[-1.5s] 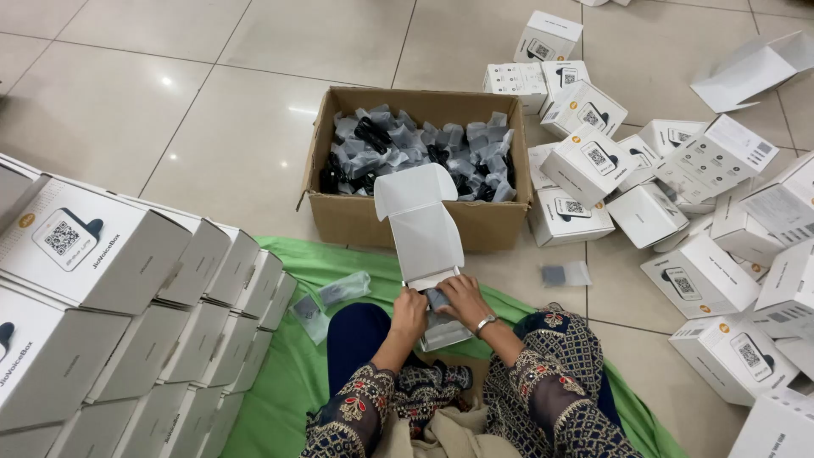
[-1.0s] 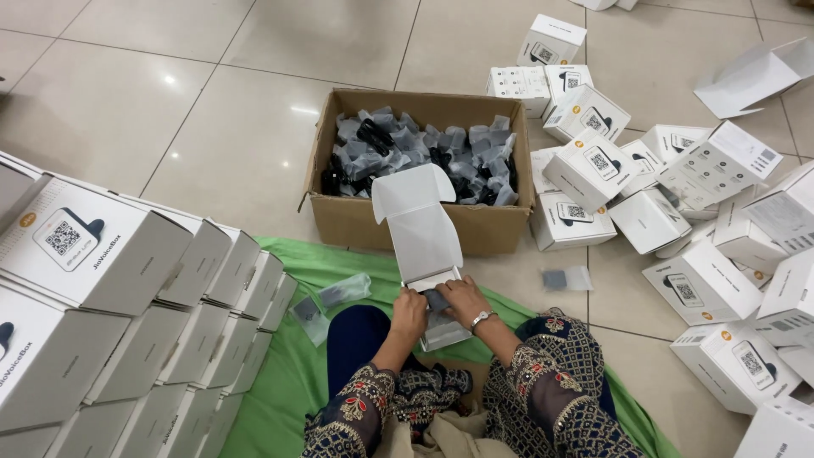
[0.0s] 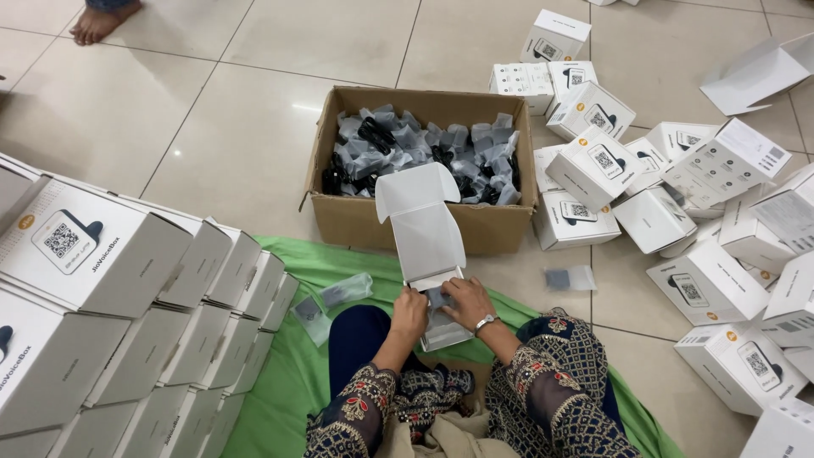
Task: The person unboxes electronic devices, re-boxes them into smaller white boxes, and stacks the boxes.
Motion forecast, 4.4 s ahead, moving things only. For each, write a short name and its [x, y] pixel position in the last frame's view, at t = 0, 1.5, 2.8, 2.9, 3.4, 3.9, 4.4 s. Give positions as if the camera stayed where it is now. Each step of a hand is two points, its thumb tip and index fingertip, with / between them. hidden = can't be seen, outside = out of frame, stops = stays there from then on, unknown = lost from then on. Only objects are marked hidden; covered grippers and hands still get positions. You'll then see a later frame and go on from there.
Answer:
white JioVoiceBox box: [435, 289] [433, 282] [444, 278] [442, 289] [431, 292] [428, 303] [448, 301]
left hand: [420, 308]/[418, 304] [416, 300]/[398, 271] [397, 242]/[410, 232] [398, 249]/[411, 240] [387, 247]/[404, 259] [419, 286]/[402, 284] [433, 292]/[418, 286]
right hand: [442, 309]/[444, 294] [452, 309]/[468, 269] [494, 291]/[492, 284] [496, 287]/[491, 279] [484, 288]/[475, 284] [460, 302]/[472, 297] [468, 308]/[479, 298]

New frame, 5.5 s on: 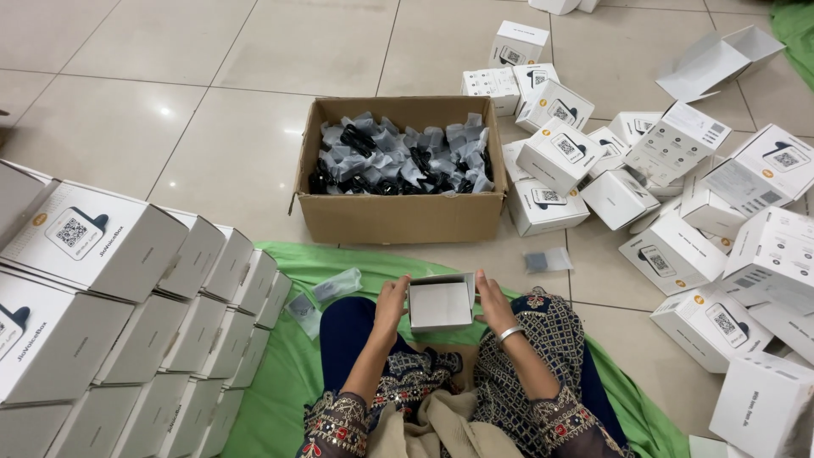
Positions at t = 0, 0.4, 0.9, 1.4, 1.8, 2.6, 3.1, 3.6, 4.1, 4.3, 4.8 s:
white JioVoiceBox box: [441, 303] [439, 303] [438, 304] [353, 253] outside outside outside hidden hidden hidden hidden
white JioVoiceBox box: hidden hidden hidden hidden hidden hidden hidden hidden [779, 398] [778, 378] [609, 303]
left hand: [407, 278]/[405, 286] [409, 290]/[404, 283] [418, 295]/[406, 281] [363, 297]/[326, 260] outside outside outside [402, 268]/[390, 233] [641, 334]/[647, 303] [674, 366]/[681, 334] [559, 285]/[558, 290]
right hand: [479, 273]/[479, 280] [474, 287]/[473, 293] [464, 313]/[463, 270] [394, 290]/[395, 247] [96, 424]/[19, 404] outside outside [412, 277]/[417, 237] [688, 334]/[752, 329] [701, 367]/outside [582, 340]/[601, 306]

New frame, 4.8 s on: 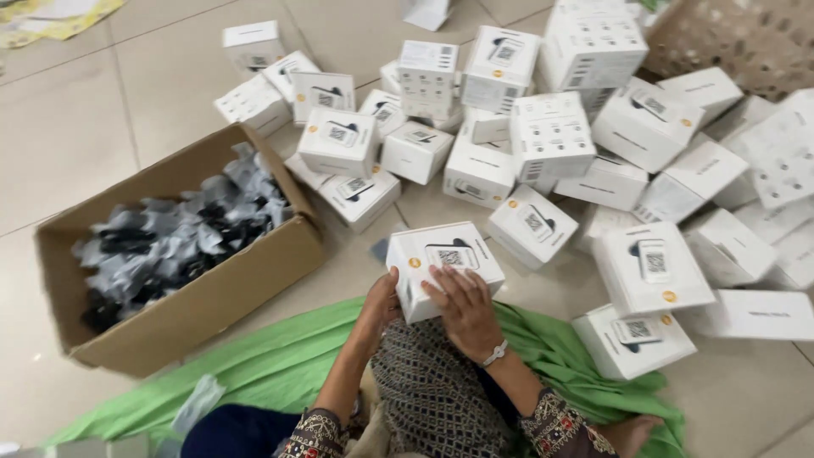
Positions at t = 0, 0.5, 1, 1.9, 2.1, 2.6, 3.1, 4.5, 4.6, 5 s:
white JioVoiceBox box: [443, 267] [290, 355] [302, 343] [247, 367] [255, 366] [264, 359] [266, 353] [223, 359] stops
dark adapter in translucent bag: hidden hidden hidden hidden hidden hidden hidden [253, 222] [268, 220] [286, 230]
left hand: [399, 274]/[409, 271] [257, 373]/[257, 359] [246, 345]/[247, 337] [250, 387]/[246, 371] [232, 386]/[232, 371] [144, 318]/[140, 310] [308, 369]/[280, 331] [249, 236]/[250, 226] [256, 218]/[260, 212] [281, 225]/[282, 225]
right hand: [446, 308]/[434, 277] [334, 323]/[331, 324] [338, 334]/[352, 320] [305, 402]/[290, 358] [323, 392]/[296, 359] [331, 388]/[315, 372] [328, 387]/[308, 374] [269, 218]/[255, 211] [274, 209]/[253, 203] [279, 216]/[275, 221]

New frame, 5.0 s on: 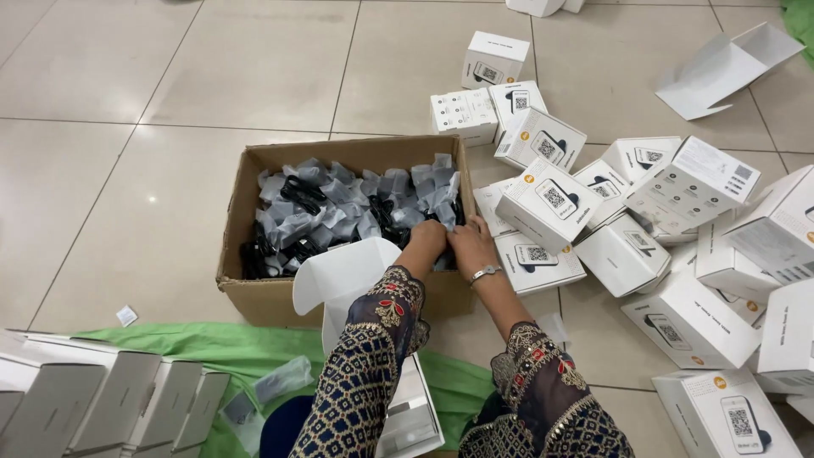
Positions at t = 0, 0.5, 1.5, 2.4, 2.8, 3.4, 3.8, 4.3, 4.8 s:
white JioVoiceBox box: [402, 394] [402, 394] [402, 394] [397, 378] [403, 373] [402, 373] [402, 374] [401, 375] [399, 380]
dark adapter in translucent bag: [448, 248] [484, 248] [438, 383] [415, 371] [416, 372] [414, 372] [414, 371] [414, 370] [413, 380]
left hand: [439, 236]/[439, 235] [420, 223]/[408, 218] [405, 387]/[405, 371] [407, 356]/[396, 349] [406, 371]/[396, 363] [397, 388]/[398, 369] [399, 388]/[403, 385] [399, 382]/[401, 371] [402, 384]/[397, 376]
right hand: [460, 240]/[452, 241] [486, 270]/[502, 260] [449, 398]/[453, 376] [414, 392]/[402, 359] [422, 392]/[416, 362] [427, 384]/[418, 361] [425, 388]/[415, 361] [421, 386]/[417, 363] [415, 416]/[412, 377]

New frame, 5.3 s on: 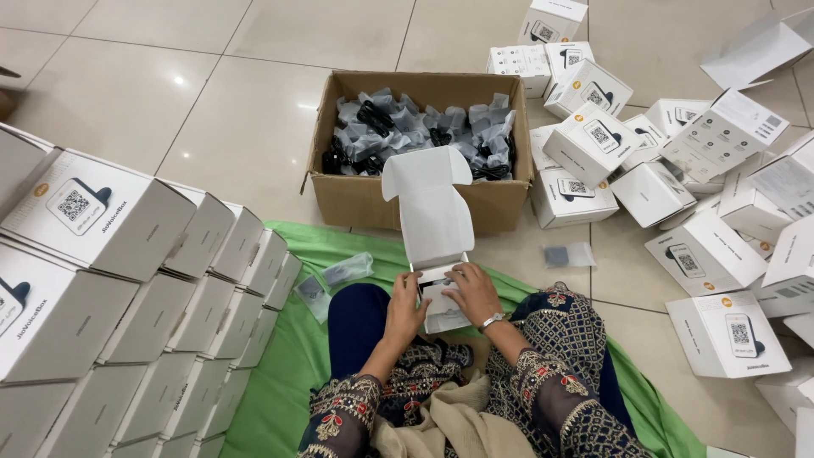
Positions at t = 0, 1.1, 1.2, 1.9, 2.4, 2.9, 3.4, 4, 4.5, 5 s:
white JioVoiceBox box: [441, 274] [442, 266] [441, 268] [444, 286] [444, 299] [456, 275] [461, 274] [457, 273] [297, 277] outside
left hand: [429, 299]/[419, 273] [392, 225]/[404, 223] [383, 228]/[404, 225] [398, 252]/[411, 249] [430, 289]/[414, 286] [432, 272]/[418, 266] [429, 257]/[420, 257] [435, 294]/[424, 245] [295, 353]/[257, 324] outside
right hand: [443, 293]/[448, 280] [448, 297]/[452, 260] [459, 291]/[457, 267] [483, 293]/[479, 292] [479, 291]/[483, 284] [493, 278]/[484, 274] [502, 256]/[490, 257] [472, 292]/[487, 248] [369, 328]/[360, 271] outside

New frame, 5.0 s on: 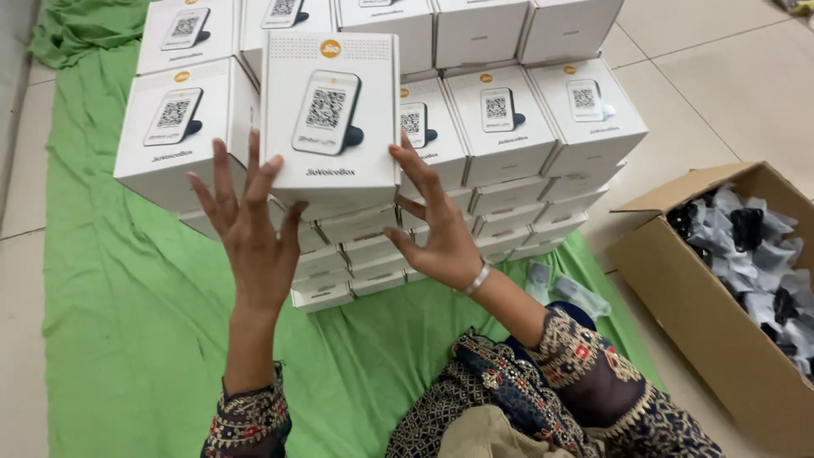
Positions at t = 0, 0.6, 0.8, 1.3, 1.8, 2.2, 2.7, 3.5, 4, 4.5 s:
white JioVoiceBox box: [329, 121] [316, 141] [316, 141] hidden hidden hidden hidden hidden hidden hidden
white JioVoiceBox box: outside outside outside outside outside outside [677, 406] [684, 443] [706, 449] [674, 405]
left hand: [311, 198]/[279, 162] [358, 183]/[349, 154] [572, 258]/[593, 236] outside outside outside/[720, 420] [665, 417]/[631, 373] [636, 397]/[631, 361] [668, 426]/[695, 416] [739, 347]/[719, 299]
right hand: [385, 229]/[396, 153] [391, 220]/[404, 141] [548, 282]/[586, 235] outside outside outside outside/[654, 446] outside [631, 454]/[670, 437] [616, 452]/[631, 425]

